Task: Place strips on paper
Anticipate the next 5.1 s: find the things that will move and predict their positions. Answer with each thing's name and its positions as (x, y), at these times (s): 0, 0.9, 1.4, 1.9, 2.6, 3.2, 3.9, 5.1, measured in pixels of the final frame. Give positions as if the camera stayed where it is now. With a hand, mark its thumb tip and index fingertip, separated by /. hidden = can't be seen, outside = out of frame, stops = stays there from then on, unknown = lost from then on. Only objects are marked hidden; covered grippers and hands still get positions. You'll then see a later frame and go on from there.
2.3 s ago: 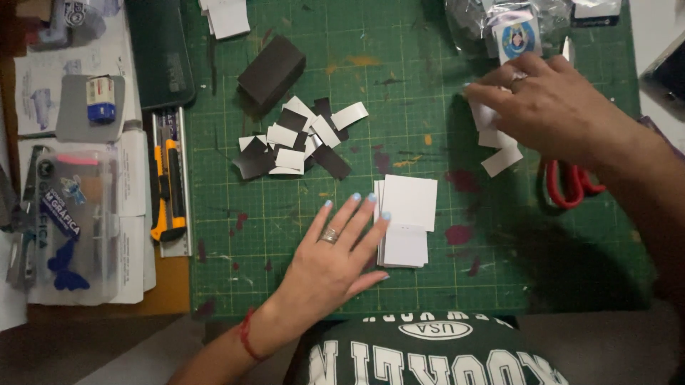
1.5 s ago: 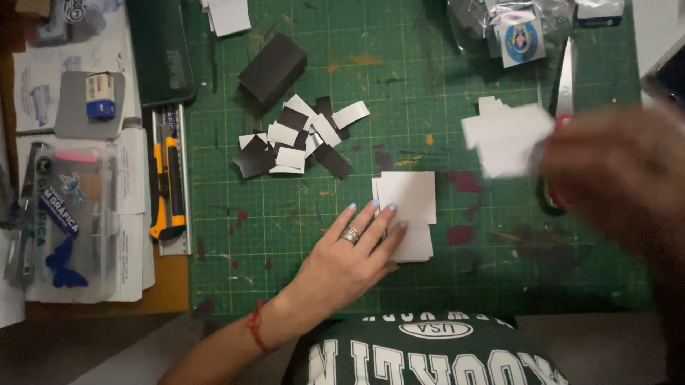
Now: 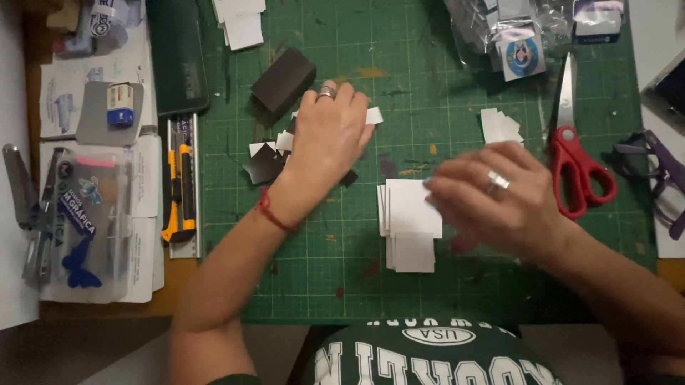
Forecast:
black adhesive magnet strip: (367, 117) (428, 146) (432, 142) (436, 138) stops
left hand: (367, 128)/(357, 107) (419, 148)/(427, 139) (422, 168)/(428, 135) (438, 185)/(433, 133) (442, 192)/(435, 136) (445, 194)/(434, 138) (447, 198)/(435, 139) (454, 199)/(435, 131)
right hand: (430, 196)/(426, 190) (448, 156)/(437, 145) (446, 148)/(441, 134) (449, 142)/(446, 134) (448, 144)/(442, 135) (444, 143)/(441, 137) (447, 145)/(445, 136) (451, 145)/(444, 133)

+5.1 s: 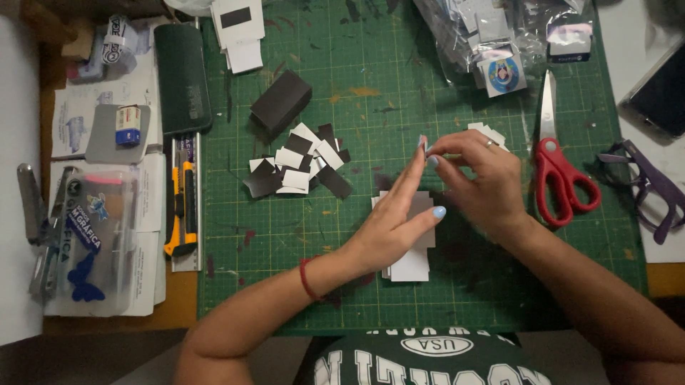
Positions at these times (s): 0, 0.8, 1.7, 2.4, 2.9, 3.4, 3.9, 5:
black adhesive magnet strip: (425, 151) (426, 151) (430, 160) (411, 148) (418, 170) (426, 203) (405, 219) (407, 221)
white backing paper strip: hidden hidden hidden (492, 123) (500, 136) stops
left hand: (443, 210)/(423, 146) (444, 214)/(424, 147) (431, 197)/(432, 152) (387, 151)/(392, 151) (395, 169)/(402, 179) (421, 303)/(414, 253) (414, 286)/(410, 251) (413, 284)/(410, 253)
right hand: (439, 159)/(433, 147) (440, 158)/(434, 150) (440, 163)/(438, 161) (522, 117)/(515, 122) (441, 165)/(438, 176) (449, 202)/(445, 201) (416, 210)/(413, 215) (417, 211)/(414, 210)

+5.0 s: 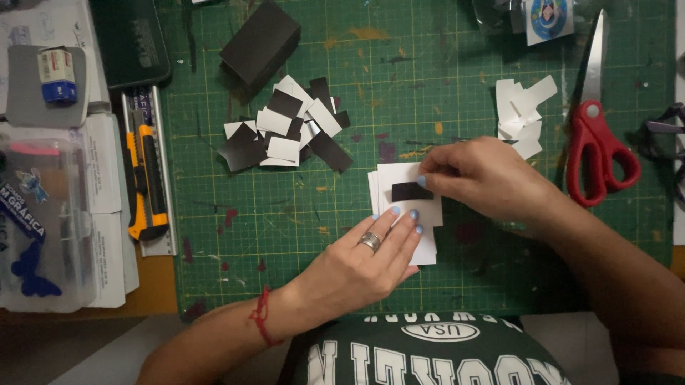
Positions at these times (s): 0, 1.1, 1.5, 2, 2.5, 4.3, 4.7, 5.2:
white paper card: (411, 211) (411, 211) (411, 211) (411, 211) (411, 211) (298, 79) outside outside
black adhesive magnet strip: (412, 191) (409, 191) (407, 191) (408, 191) (408, 190) (290, 54) outside outside
left hand: (419, 264)/(417, 231) (420, 264)/(417, 231) (419, 264)/(416, 231) (418, 265)/(415, 232) (418, 264)/(415, 231) (293, 119)/(266, 117) outside (222, 1)/outside
right hand: (425, 181)/(420, 178) (423, 180)/(422, 180) (419, 183)/(425, 180) (423, 183)/(451, 176) (402, 174)/(448, 171) (452, 145)/(448, 140) (441, 153)/(438, 142) (440, 153)/(437, 143)

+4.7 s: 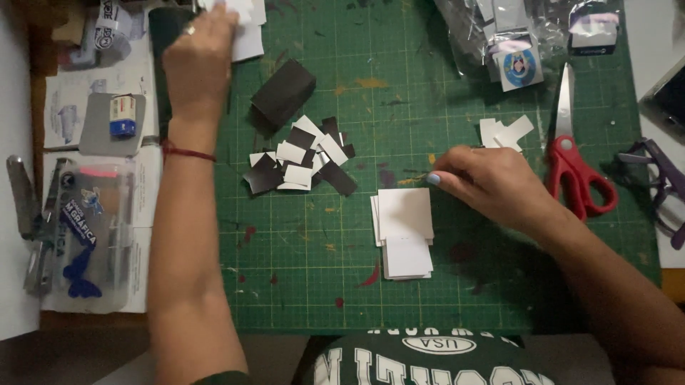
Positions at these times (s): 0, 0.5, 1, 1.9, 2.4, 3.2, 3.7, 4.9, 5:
black adhesive magnet strip: (276, 58) (235, 1) stops
black magnet strip with white backing: (333, 150) (333, 150) (334, 151) (416, 181) (404, 194) (405, 196) stops
left hand: (229, 25)/(231, 15) (254, 60)/(262, 36) (325, 140)/(330, 139) (402, 191)/(406, 183) (401, 192)/(408, 200) (401, 196)/(410, 204) stops
right hand: (436, 181)/(434, 172) (436, 181)/(433, 173) (434, 180)/(433, 179) (433, 184)/(423, 182) (417, 194)/(405, 174) (418, 200)/(411, 192) (418, 196)/(410, 193) stops

